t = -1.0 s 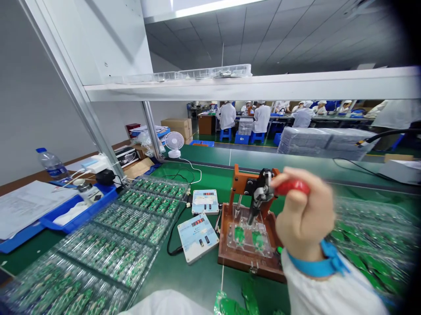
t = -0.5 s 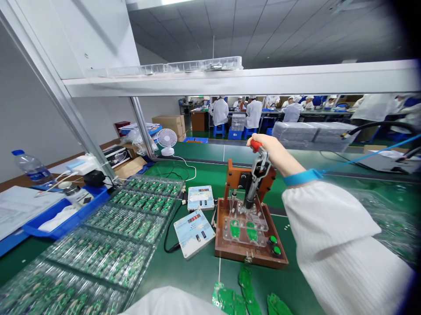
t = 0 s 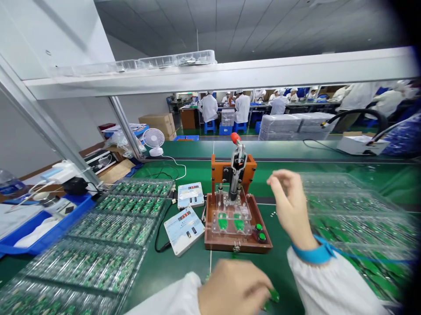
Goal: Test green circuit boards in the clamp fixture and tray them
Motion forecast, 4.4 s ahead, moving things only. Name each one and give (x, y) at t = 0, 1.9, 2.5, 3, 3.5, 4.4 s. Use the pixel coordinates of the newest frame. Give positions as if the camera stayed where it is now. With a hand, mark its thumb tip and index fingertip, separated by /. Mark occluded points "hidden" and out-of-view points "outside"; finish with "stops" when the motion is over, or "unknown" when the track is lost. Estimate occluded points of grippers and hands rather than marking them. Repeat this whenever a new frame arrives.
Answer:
green circuit board: (222, 222) (374, 228) (353, 216) hidden hidden hidden
green circuit board: hidden hidden hidden hidden (216, 284) (212, 262)
green circuit board: (268, 287) (268, 287) (268, 287) (268, 287) (270, 289) (253, 230)
right hand: (267, 178)/(266, 174) (371, 216)/(373, 221) (342, 211)/(346, 210) (315, 257)/(307, 262) (281, 310)/(261, 275) (251, 242)/(250, 230)

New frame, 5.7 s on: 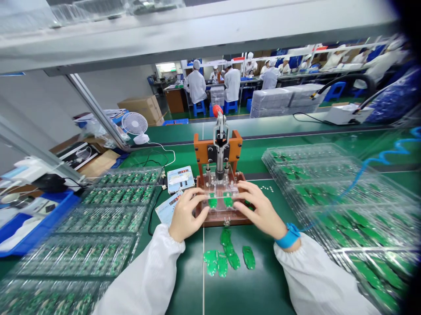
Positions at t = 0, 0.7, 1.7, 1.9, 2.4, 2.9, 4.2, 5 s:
red-handled clamp lever: (218, 111) (216, 110) (223, 161) (227, 170) (222, 167) (225, 175) stops
left hand: (206, 206)/(209, 202) (217, 218)/(221, 213) (240, 253)/(243, 244) (240, 251)/(243, 243) (241, 250)/(242, 242) (241, 251)/(241, 245) (241, 244)/(239, 244) (186, 214)/(186, 183)
right hand: (235, 203)/(233, 199) (213, 82)/(213, 113) (226, 165)/(208, 155) (229, 178)/(215, 168) (221, 187)/(216, 176) (234, 178)/(222, 173) (220, 190)/(222, 173) (219, 190)/(223, 171)

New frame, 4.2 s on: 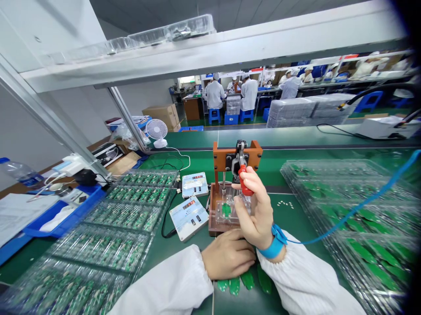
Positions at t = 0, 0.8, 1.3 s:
left hand: (256, 261)/(254, 261) (199, 220)/(200, 188) (195, 219)/(195, 188)

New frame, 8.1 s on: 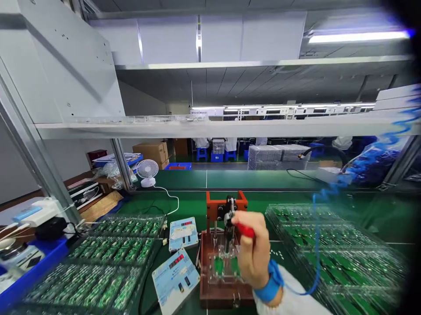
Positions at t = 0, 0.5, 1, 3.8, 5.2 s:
red-handled clamp lever: (245, 229) (227, 178) stops
right hand: (246, 233)/(234, 220) (226, 169)/(223, 178) (254, 200)/(252, 192) (312, 225)/(312, 224) outside

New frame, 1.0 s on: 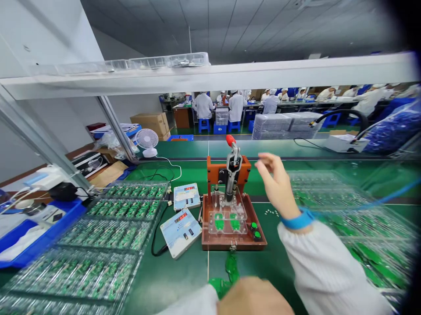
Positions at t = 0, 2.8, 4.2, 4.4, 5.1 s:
green circuit board: hidden hidden (213, 283) (213, 284) (217, 268)
green circuit board: (256, 287) (256, 287) (258, 287) (254, 257) (236, 223)
right hand: (258, 164)/(256, 157) (314, 188)/(314, 187) (260, 303)/(257, 297) (254, 270)/(253, 261) (236, 231)/(233, 224)

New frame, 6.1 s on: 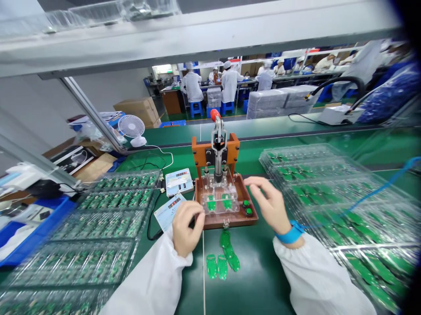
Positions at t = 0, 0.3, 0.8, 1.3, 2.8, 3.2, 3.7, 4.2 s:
red-handled clamp lever: (215, 115) (215, 115) (217, 100) (223, 174) stops
left hand: (206, 213)/(209, 215) (235, 247)/(241, 240) (234, 245)/(239, 241) (235, 244)/(239, 242) (187, 217)/(183, 186) (186, 218)/(184, 186) (180, 221)/(178, 187) (180, 222)/(179, 187)
right hand: (248, 186)/(243, 184) (233, 123)/(232, 113) (215, 80)/(203, 86) (229, 183)/(211, 169) (216, 196)/(215, 175) stops

